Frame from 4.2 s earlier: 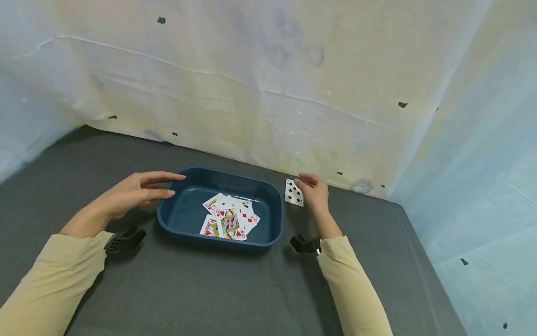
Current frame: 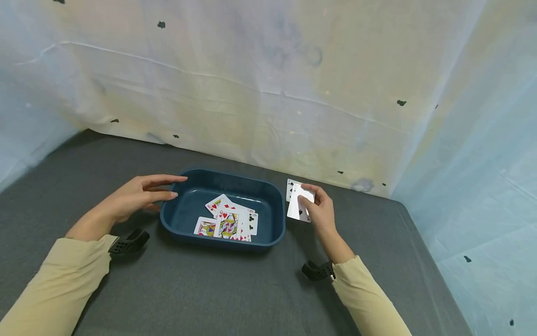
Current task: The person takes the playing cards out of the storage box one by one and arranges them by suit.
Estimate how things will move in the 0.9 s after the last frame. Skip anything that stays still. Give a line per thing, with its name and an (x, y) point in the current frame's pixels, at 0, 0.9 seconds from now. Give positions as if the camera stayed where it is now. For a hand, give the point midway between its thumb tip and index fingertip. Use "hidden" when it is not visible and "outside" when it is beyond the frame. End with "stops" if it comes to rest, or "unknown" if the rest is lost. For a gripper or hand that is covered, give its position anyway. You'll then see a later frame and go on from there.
three of spades card: (300, 203) (295, 222)
right hand: (297, 193) (292, 217)

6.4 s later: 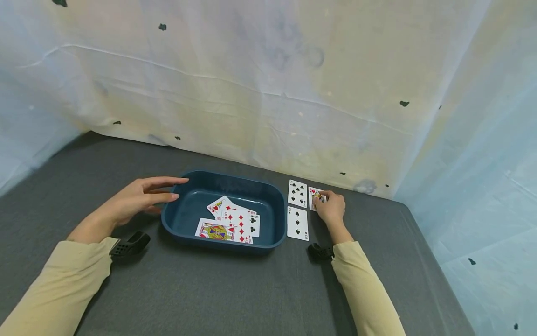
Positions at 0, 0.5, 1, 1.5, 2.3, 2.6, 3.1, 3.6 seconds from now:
jack of hearts card: (215, 231) (215, 231) (215, 231) (215, 231) (217, 229) (219, 230) (224, 213) (234, 200)
right hand: (316, 196) (300, 182) (271, 177) (234, 190) (214, 229) (216, 230) (222, 209) (231, 193)

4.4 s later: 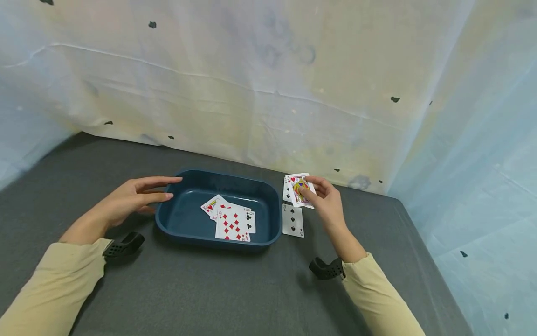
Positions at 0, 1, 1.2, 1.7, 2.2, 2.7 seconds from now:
jack of hearts card: (300, 189) (318, 224) (317, 225) (315, 225) (314, 226) hidden
right hand: (299, 185) (316, 221) (314, 221) (311, 223) (306, 207) (272, 178)

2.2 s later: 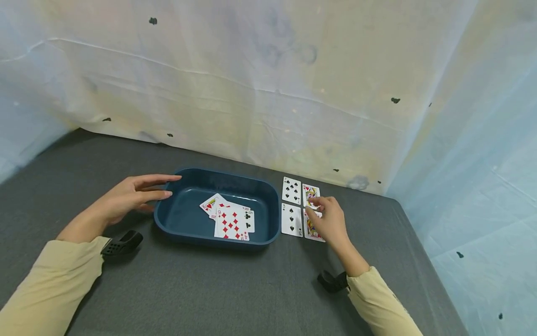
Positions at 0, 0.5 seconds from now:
right hand: (305, 206) (271, 177)

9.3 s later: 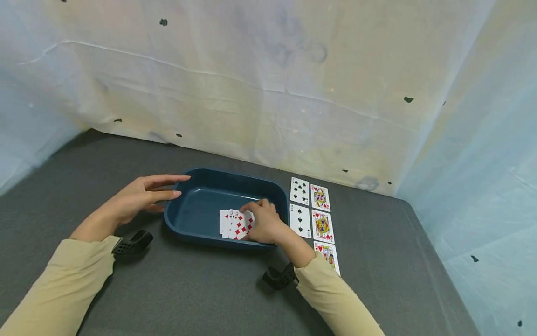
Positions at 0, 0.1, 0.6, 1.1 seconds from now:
nine of diamonds card: (243, 225) (243, 225) (242, 223) (241, 208)
right hand: (236, 227) (236, 228) (236, 218) (234, 209)

